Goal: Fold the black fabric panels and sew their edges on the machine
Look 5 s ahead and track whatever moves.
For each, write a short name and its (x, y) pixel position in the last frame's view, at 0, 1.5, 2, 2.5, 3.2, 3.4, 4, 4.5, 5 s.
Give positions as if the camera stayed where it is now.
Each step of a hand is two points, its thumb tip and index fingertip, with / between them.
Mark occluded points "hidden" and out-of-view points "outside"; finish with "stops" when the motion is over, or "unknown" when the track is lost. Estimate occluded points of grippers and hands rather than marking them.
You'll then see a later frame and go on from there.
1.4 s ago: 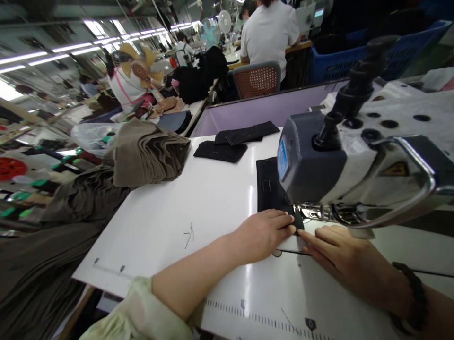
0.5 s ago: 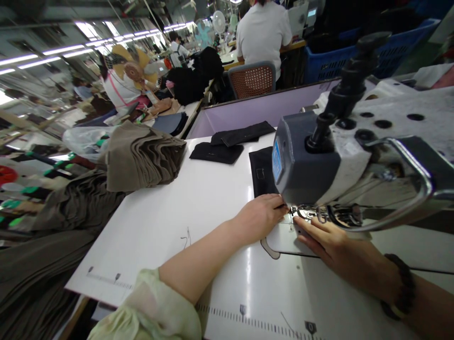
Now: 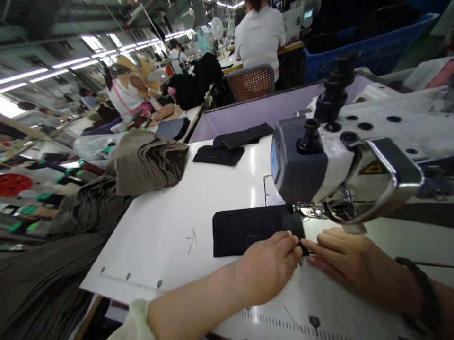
black fabric panel: (257, 230) (250, 197) (250, 195) (245, 174) stops
black fabric panel with olive side: hidden hidden outside outside (422, 230) (422, 312) (308, 300) (310, 259) (291, 256)
left hand: (301, 266)/(299, 253) (284, 213)/(289, 212) (273, 214)/(280, 209) (257, 195)/(268, 186) (401, 306)/outside (377, 338)/outside outside (246, 243)/(250, 253) (240, 250)/(248, 232)
right hand: (313, 254)/(306, 249) (353, 204)/(358, 223) (353, 197)/(350, 202) unknown

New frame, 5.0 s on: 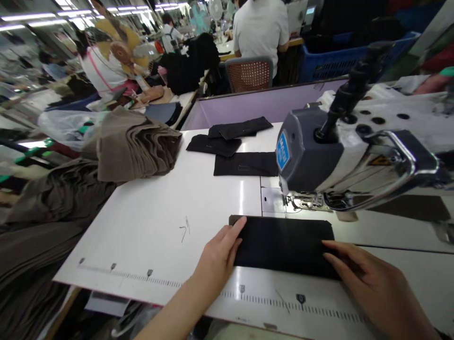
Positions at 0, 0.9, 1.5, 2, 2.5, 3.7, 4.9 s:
black fabric panel with olive side: (282, 244) (280, 244) (285, 247) (287, 249) (287, 247) (272, 205) (271, 193)
left hand: (236, 238)/(245, 221) (242, 238)/(246, 227) (240, 238)/(245, 228) (241, 239)/(245, 227) (247, 235)/(254, 229) (279, 218)/(278, 197) (288, 214)/(284, 202)

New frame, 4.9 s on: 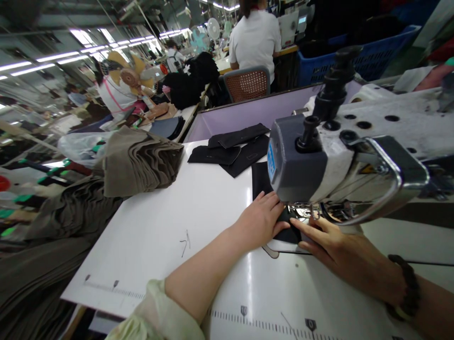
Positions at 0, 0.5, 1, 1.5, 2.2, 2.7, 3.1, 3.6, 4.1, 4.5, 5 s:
black fabric panel with olive side: (273, 201) (271, 199) (267, 186) (264, 177) (246, 201) (253, 234) (252, 219) (249, 196) (249, 194) (250, 211) (275, 232)
left hand: (291, 224)/(286, 211) (294, 241)/(287, 238) (289, 222)/(287, 221) (286, 214)/(282, 215) (289, 239)/(281, 226) (289, 264)/(292, 250) (287, 243)/(289, 230) (281, 215)/(283, 210) (271, 212)/(274, 204) (227, 210)/(240, 177) (298, 268)/(285, 233)
right hand: (303, 238)/(292, 220) (306, 246)/(296, 238) (304, 236)/(294, 221) (304, 235)/(294, 220) (307, 237)/(297, 223) (313, 266)/(305, 258) (306, 247)/(299, 235) (303, 242)/(296, 223) (303, 242)/(296, 222) (306, 240)/(297, 223) (306, 274)/(293, 261)

